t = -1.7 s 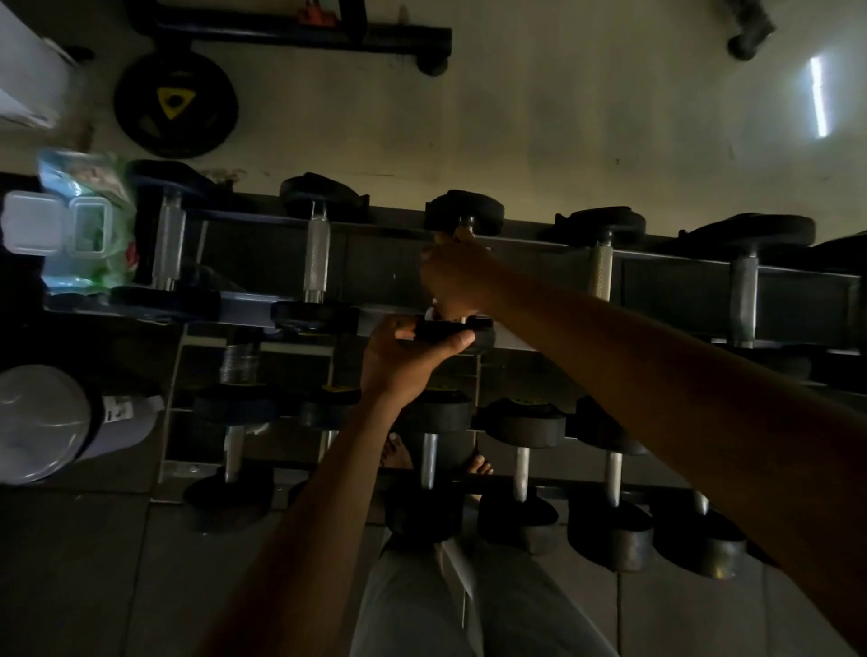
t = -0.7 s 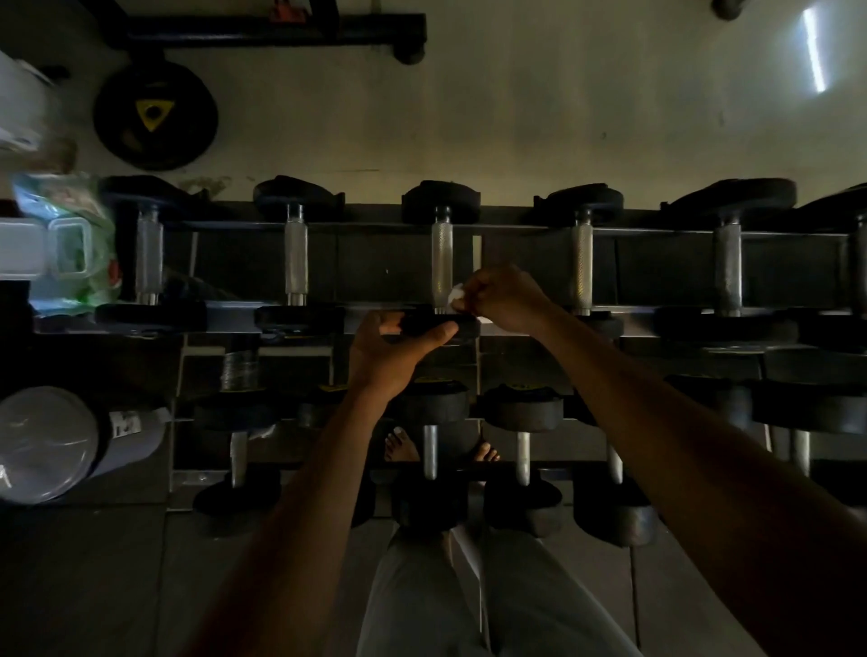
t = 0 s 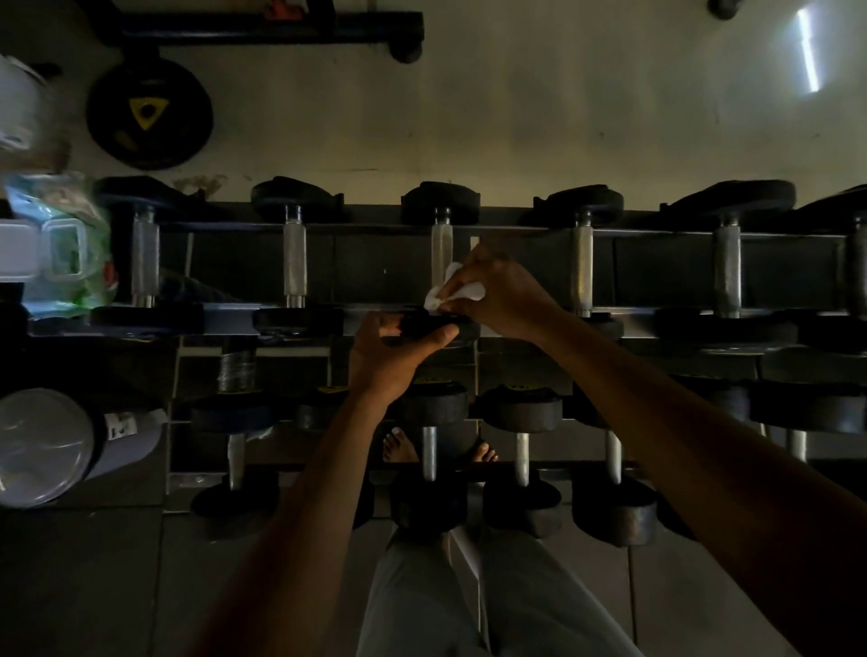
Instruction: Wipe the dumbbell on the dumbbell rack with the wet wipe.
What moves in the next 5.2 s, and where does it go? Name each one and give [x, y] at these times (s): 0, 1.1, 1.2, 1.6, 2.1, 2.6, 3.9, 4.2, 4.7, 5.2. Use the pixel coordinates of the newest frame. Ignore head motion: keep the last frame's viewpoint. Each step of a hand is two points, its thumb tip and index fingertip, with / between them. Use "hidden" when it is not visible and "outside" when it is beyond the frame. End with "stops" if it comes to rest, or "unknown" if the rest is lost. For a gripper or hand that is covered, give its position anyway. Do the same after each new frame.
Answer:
white wet wipe: [450, 290] [420, 228] [420, 228] [449, 236] [449, 240] [458, 285] [422, 260] [424, 284] [427, 300] [477, 244]
left hand: [450, 327]/[417, 321] [450, 332]/[409, 322] [450, 331]/[409, 320] [450, 331]/[411, 321] [452, 330]/[412, 321] [450, 329]/[411, 321] [449, 330]/[406, 321] [448, 330]/[407, 321] [449, 332]/[401, 325] [484, 328]/[404, 319]
right hand: [447, 310]/[445, 294] [427, 235]/[429, 233] [425, 232]/[427, 230] [458, 233]/[457, 233] [447, 236]/[453, 250] [457, 277]/[457, 277] [441, 249]/[424, 243] [437, 269]/[419, 274] [419, 294]/[418, 290] [487, 243]/[482, 237]

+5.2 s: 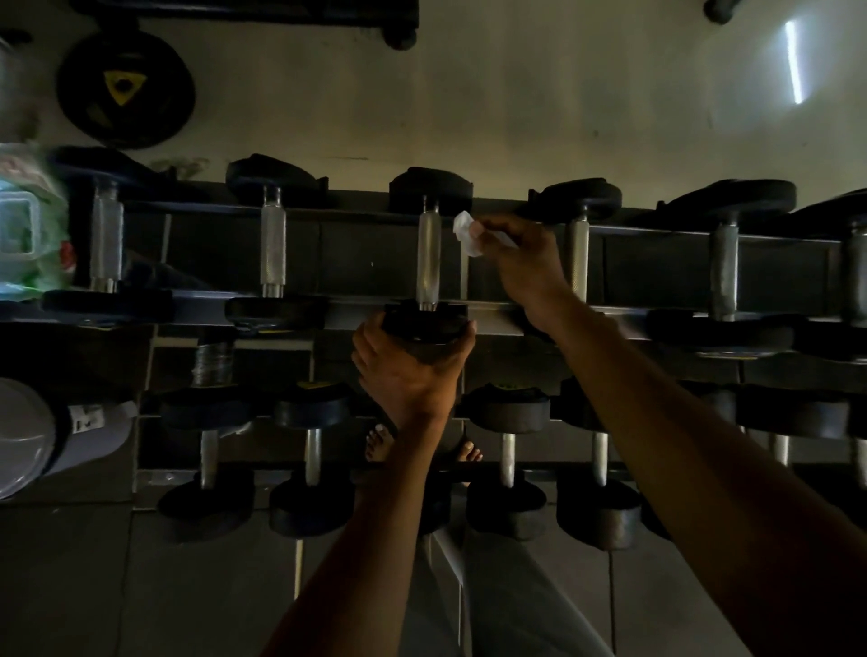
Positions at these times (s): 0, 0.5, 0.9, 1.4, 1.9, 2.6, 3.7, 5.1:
white wet wipe: [469, 234] [461, 236] [458, 235] [446, 228] [440, 226] [442, 291] [452, 233] hidden
left hand: [474, 323]/[389, 312] [480, 323]/[384, 318] [477, 328]/[387, 324] [464, 326]/[390, 312] [446, 319]/[398, 314] stops
right hand: [479, 233]/[474, 227] [468, 234]/[462, 226] [464, 233]/[458, 226] [448, 223]/[449, 208] [449, 222]/[448, 211] [435, 293]/[437, 285] [453, 221]/[456, 227] [422, 297]/[403, 293]

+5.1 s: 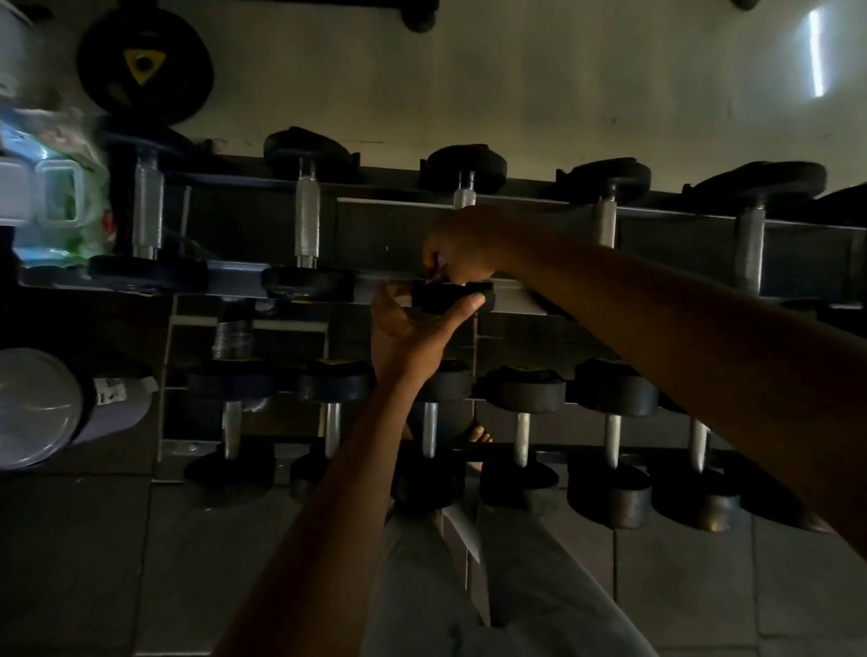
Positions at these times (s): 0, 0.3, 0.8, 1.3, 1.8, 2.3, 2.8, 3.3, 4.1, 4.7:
white wet wipe: hidden hidden [491, 231] [658, 278] [630, 257] [587, 275] [603, 276] [611, 276] [610, 267] [609, 218]
left hand: [475, 296]/[418, 286] [476, 297]/[421, 287] [485, 294]/[430, 280] [650, 313]/[583, 305] [615, 303]/[594, 316] [628, 301]/[587, 307] [624, 302]/[589, 308] [619, 303]/[588, 310] [615, 305]/[586, 308] [621, 302]/[575, 305]
right hand: [451, 272]/[432, 269] [447, 269]/[432, 267] [504, 227]/[492, 215] [658, 278]/[652, 270] [629, 259]/[623, 245] [587, 289]/[585, 262] [609, 276]/[599, 263] [621, 280]/[615, 277] [613, 274]/[610, 261] [617, 218]/[615, 204]

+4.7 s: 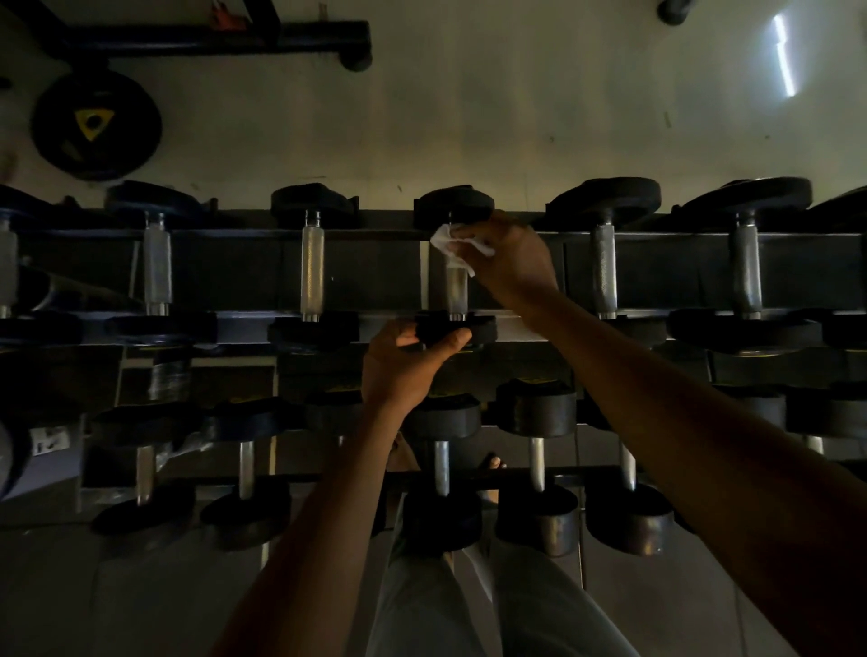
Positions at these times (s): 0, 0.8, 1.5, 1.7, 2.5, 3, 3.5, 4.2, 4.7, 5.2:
white wet wipe: [451, 245] [430, 235] [471, 244] [469, 247] [475, 291] [474, 259] [433, 246] [438, 293] [440, 264] [492, 241]
left hand: [461, 328]/[436, 332] [461, 332]/[433, 331] [461, 332]/[435, 331] [460, 333]/[432, 331] [458, 333]/[432, 332] [458, 330]/[434, 332] [457, 330]/[435, 335] [457, 334]/[430, 335] [473, 339]/[416, 332] [502, 332]/[420, 326]
right hand: [456, 245]/[457, 231] [445, 241]/[449, 234] [467, 243]/[471, 252] [462, 239]/[468, 251] [479, 292]/[479, 287] [476, 251]/[479, 246] [447, 241]/[431, 223] [445, 280]/[435, 281] [449, 263]/[445, 258] [498, 239]/[494, 240]

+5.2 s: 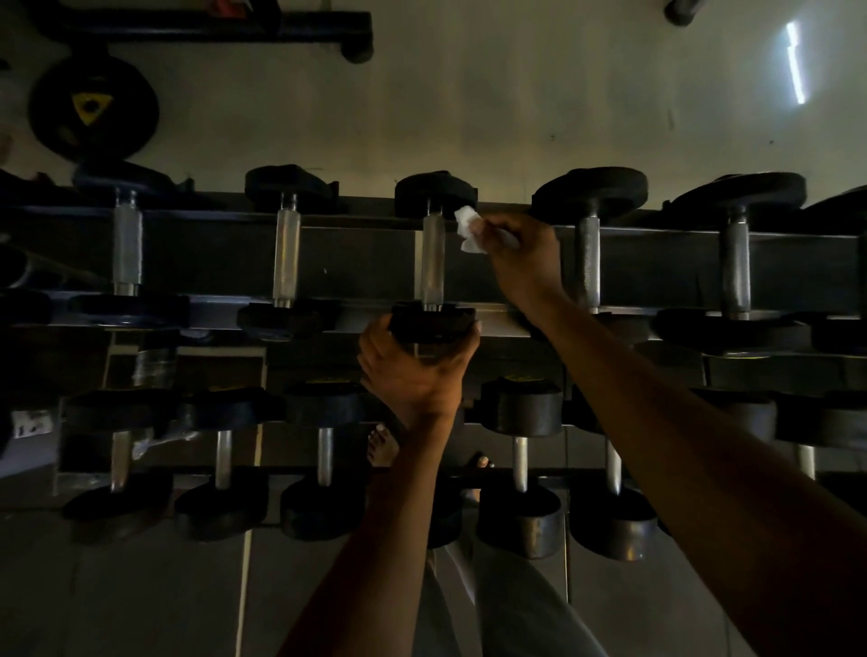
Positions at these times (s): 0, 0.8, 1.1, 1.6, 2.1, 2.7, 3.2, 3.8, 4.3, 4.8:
white wet wipe: [471, 229] [446, 226] [432, 226] [434, 286] [451, 290] [458, 281] [455, 236] [413, 233] [417, 267] [419, 298]
left hand: [478, 323]/[395, 315] [469, 322]/[406, 321] [467, 326]/[411, 323] [447, 323]/[425, 323] [444, 328]/[425, 326] [445, 326]/[416, 323] [443, 326]/[410, 321] [444, 326]/[402, 321] stops
right hand: [478, 227]/[474, 228] [453, 216]/[453, 212] [435, 217]/[439, 212] [434, 286]/[437, 274] [453, 293]/[456, 300] [457, 276]/[464, 280] [445, 214]/[454, 225] [415, 224]/[410, 211] [426, 257]/[416, 254] [423, 301]/[409, 296]

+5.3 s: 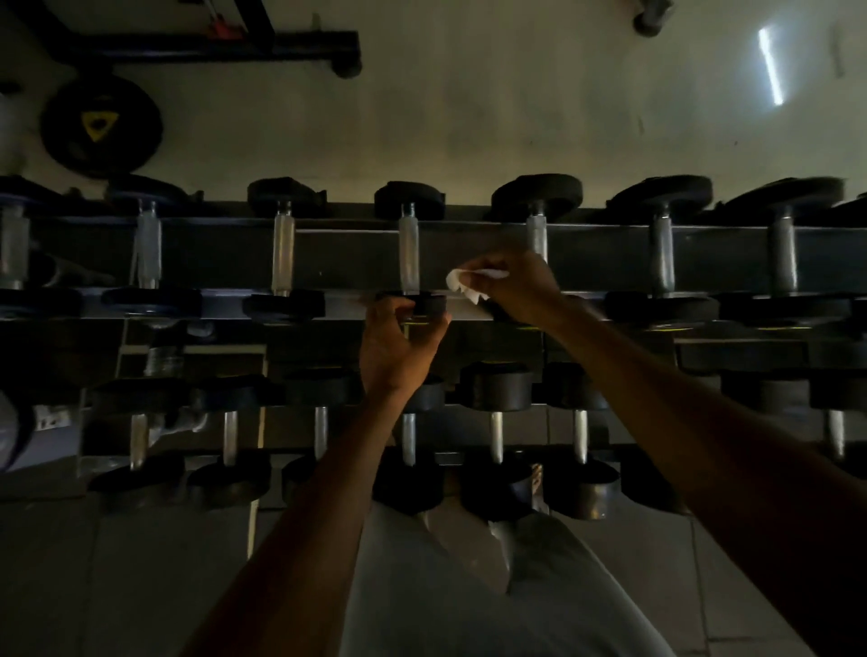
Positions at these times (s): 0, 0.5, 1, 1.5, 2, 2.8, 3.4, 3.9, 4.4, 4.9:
white wet wipe: [466, 283] [585, 271] [548, 279] [520, 287] [555, 283] [549, 285] [547, 274] [538, 224] [519, 226] [545, 223]
left hand: [450, 316]/[416, 308] [569, 307]/[526, 302] [567, 303]/[519, 300] [559, 307]/[526, 300] [560, 309]/[529, 299] [561, 307]/[510, 300] [557, 308]/[511, 296] [552, 309]/[502, 303] stops
right hand: [464, 278]/[459, 270] [586, 268]/[580, 261] [551, 282]/[542, 275] [525, 282]/[522, 273] [556, 284]/[552, 271] [564, 291]/[556, 285] [548, 281]/[548, 272] [543, 215]/[548, 211] [525, 227]/[526, 228] [556, 218]/[554, 221]

